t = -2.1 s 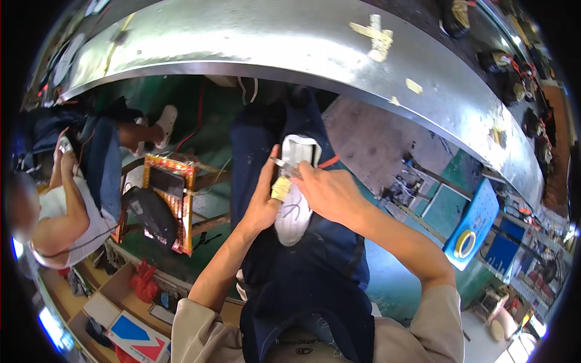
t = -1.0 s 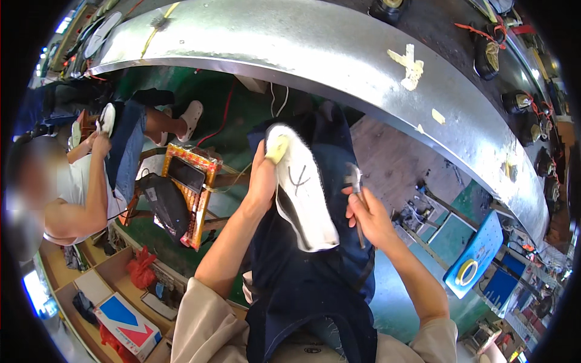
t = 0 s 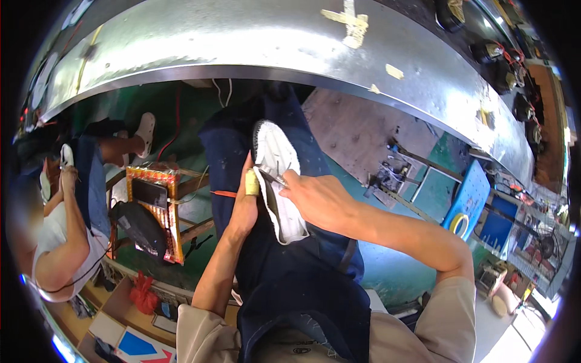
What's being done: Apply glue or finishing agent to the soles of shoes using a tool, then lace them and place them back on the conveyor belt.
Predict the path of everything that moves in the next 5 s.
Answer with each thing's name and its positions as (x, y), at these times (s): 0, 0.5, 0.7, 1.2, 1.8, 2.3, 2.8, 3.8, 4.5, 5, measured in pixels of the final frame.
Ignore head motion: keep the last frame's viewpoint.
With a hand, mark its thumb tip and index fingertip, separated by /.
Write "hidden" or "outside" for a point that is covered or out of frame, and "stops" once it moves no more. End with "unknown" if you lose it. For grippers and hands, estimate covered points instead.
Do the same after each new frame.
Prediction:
black shoe with red laces and white sole: (279, 181) (282, 178) (278, 180) (278, 181) (287, 177) (278, 183) (286, 183) (274, 181) (267, 191) (268, 185)
metal lasting pliers: (280, 182) (294, 187) (294, 187) (298, 214) (287, 199) (283, 172) (296, 149) (351, 54) stops
left hand: (254, 172)/(253, 151) (269, 177)/(255, 151) (267, 180)/(252, 157) (273, 198)/(252, 164) (294, 215)/(249, 164) (251, 163)/(256, 154) (295, 177)/(262, 146) (257, 154)/(257, 138) (261, 196)/(256, 177) (237, 215)/(228, 191)
right hand: (287, 191)/(299, 186) (286, 196)/(299, 192) (295, 196)/(303, 196) (300, 227)/(313, 221) (297, 209)/(307, 199) (280, 185)/(293, 185) (291, 165)/(302, 159) (288, 211)/(304, 203) (323, 167)/(317, 198) (262, 199)/(262, 203)

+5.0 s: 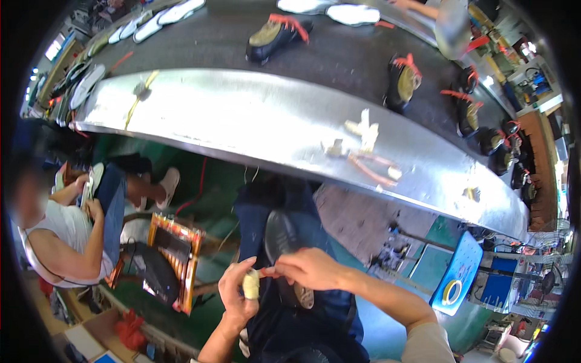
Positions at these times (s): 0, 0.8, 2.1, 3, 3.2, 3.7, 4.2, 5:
black shoe with red laces and white sole: (289, 257) (293, 268) (294, 258) (296, 258) (289, 255) (344, 196) (448, 117) (448, 117)
black shoe with red laces and white sole: (353, 15) (353, 15) (353, 15) (353, 15) (353, 15) (353, 15) (353, 15) (414, 32)
black shoe with red laces and white sole: (304, 5) (304, 5) (304, 5) (304, 5) (304, 5) (304, 5) (304, 5) (251, 56)
loose red shoelace: (385, 25) (385, 25) (385, 25) (385, 25) (385, 25) (385, 25) (385, 25) (392, 3)
left hand: (260, 277)/(255, 257) (301, 269)/(315, 259) (284, 259)/(287, 248) (264, 249)/(269, 249) (254, 249)/(255, 245) (195, 151)/(200, 140) (293, 29)/(292, 11) (220, 81)/(215, 73)
right hand: (282, 268)/(280, 272) (301, 270)/(294, 275) (294, 237)/(299, 230) (295, 256)/(299, 249) (290, 273)/(300, 256) (354, 242)/(358, 213) (398, 69)/(405, 45) (452, 28)/(454, 33)

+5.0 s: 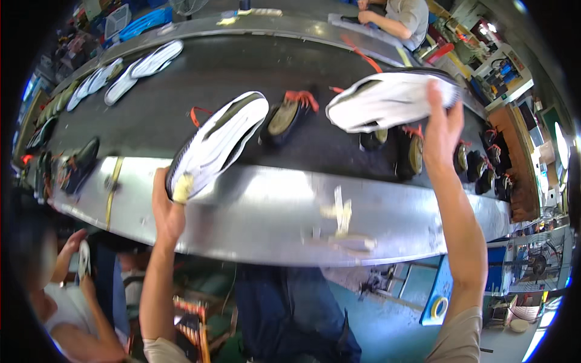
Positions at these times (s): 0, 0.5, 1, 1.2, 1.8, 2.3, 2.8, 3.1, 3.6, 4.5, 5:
metal lasting pliers: (340, 241) (340, 241) (340, 241) (340, 241) (335, 234) (317, 276) (321, 317) (309, 314) (301, 309) (308, 301) (307, 291)
black shoe with red laces and white sole: (392, 100) (310, 320) (289, 313) (287, 314) (290, 312) (295, 317) (291, 329) (293, 328) (290, 322) stops
black shoe with red laces and white sole: (218, 145) (232, 234) stops
loose red shoelace: (365, 56) (341, 249) (318, 339) (334, 350) hidden hidden hidden hidden hidden hidden hidden
left hand: (191, 178)/(183, 165) (292, 304)/(289, 285) (261, 293)/(283, 292) (261, 297)/(284, 295) (278, 288)/(266, 268) (266, 286)/(270, 273) (288, 314)/(280, 292) (286, 312)/(280, 292) (277, 296)/(283, 282) (262, 271)/(280, 277) (269, 270)/(282, 270)
right hand: (433, 88)/(433, 85) (309, 282)/(307, 266) (311, 346)/(321, 336) outside (339, 238)/(343, 220) (302, 295)/(309, 286) (319, 328)/(312, 326) (308, 326)/(309, 328) (303, 321)/(308, 316) (305, 311)/(309, 311) (298, 307)/(304, 302)

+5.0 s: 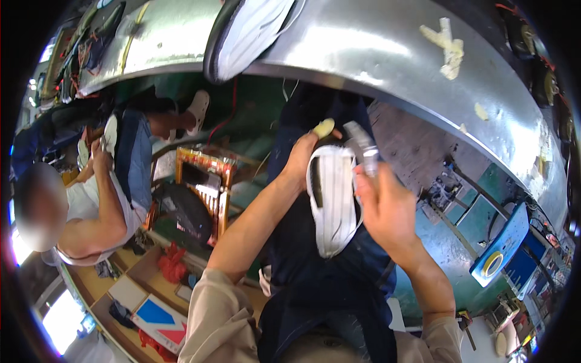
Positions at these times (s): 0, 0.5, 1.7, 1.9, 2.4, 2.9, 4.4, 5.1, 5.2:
metal lasting pliers: (368, 159) (337, 229) (349, 198) (340, 206) (336, 192) (362, 207) (389, 200) (357, 199) (348, 199)
black shoe with red laces and white sole: (333, 197) (334, 194) (337, 197) (332, 195) (332, 192) (336, 195) (298, 203) (349, 185) (343, 185)
left hand: (320, 125)/(337, 129) (322, 120)/(337, 132) (317, 192)/(313, 161) (314, 189)/(310, 157) (324, 195)/(312, 151) (327, 197)/(317, 147) (281, 174)/(282, 152) (320, 171)/(327, 151) (317, 171)/(325, 152)
right hand: (350, 180)/(360, 176) (354, 229)/(357, 225) (366, 222)/(368, 213) (338, 220)/(354, 218) (344, 200)/(356, 194) (358, 222)/(367, 225) (383, 205)/(380, 197) (356, 216)/(364, 217) (356, 216)/(363, 213)

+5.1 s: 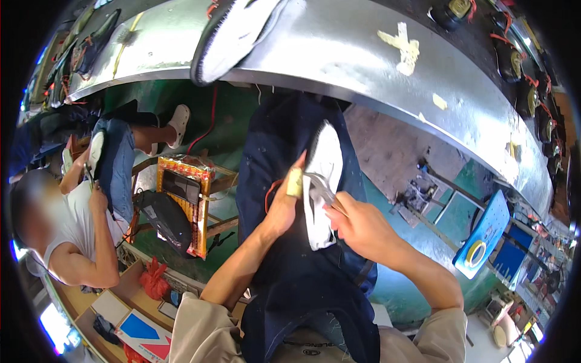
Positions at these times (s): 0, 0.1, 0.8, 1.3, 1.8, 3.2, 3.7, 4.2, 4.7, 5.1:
metal lasting pliers: (329, 196) (320, 196) (316, 198) (329, 217) (326, 225) (329, 191) (331, 202) (324, 165) (368, 158) (433, 88)
black shoe with red laces and white sole: (321, 185) (316, 186) (310, 183) (307, 185) (305, 185) (318, 186) (310, 187) (317, 187) (301, 190) (310, 194)
left hand: (293, 172)/(299, 155) (290, 173)/(298, 156) (297, 187)/(290, 162) (289, 186)/(286, 167) (294, 200)/(286, 172) (301, 181)/(303, 160) (297, 179)/(295, 160) (325, 197)/(311, 155) (277, 169)/(298, 156) (275, 154)/(323, 169)
right hand: (329, 211)/(337, 213) (329, 212)/(336, 209) (311, 208)/(325, 208) (320, 222)/(329, 223) (320, 229)/(326, 238) (324, 201)/(329, 205) (328, 207)/(329, 216) (325, 177)/(338, 175) (361, 171)/(359, 176) (424, 106)/(432, 86)

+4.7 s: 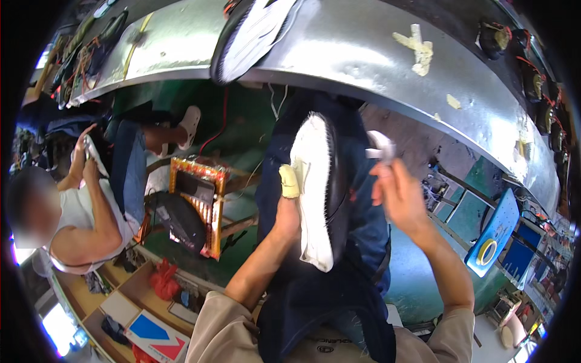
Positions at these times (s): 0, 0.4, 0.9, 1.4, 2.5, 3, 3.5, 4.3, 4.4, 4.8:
metal lasting pliers: (385, 159) (446, 91) (452, 103) stops
left hand: (296, 169)/(316, 158) (294, 155)/(341, 170) (291, 168)/(334, 170) (301, 175)/(326, 172) (319, 142)/(332, 146) (308, 199)/(305, 197) (321, 199)/(322, 190) (306, 200)/(314, 188) (302, 199)/(311, 189) (300, 188)/(302, 186)
right hand: (379, 171)/(377, 177) (438, 108)/(445, 89) (313, 254)/(314, 230) (341, 212)/(349, 203) (320, 247)/(333, 243) (344, 227)/(346, 221) (338, 177)/(338, 173) (324, 186)/(323, 186) (328, 185)/(331, 183) (346, 198)/(346, 192)

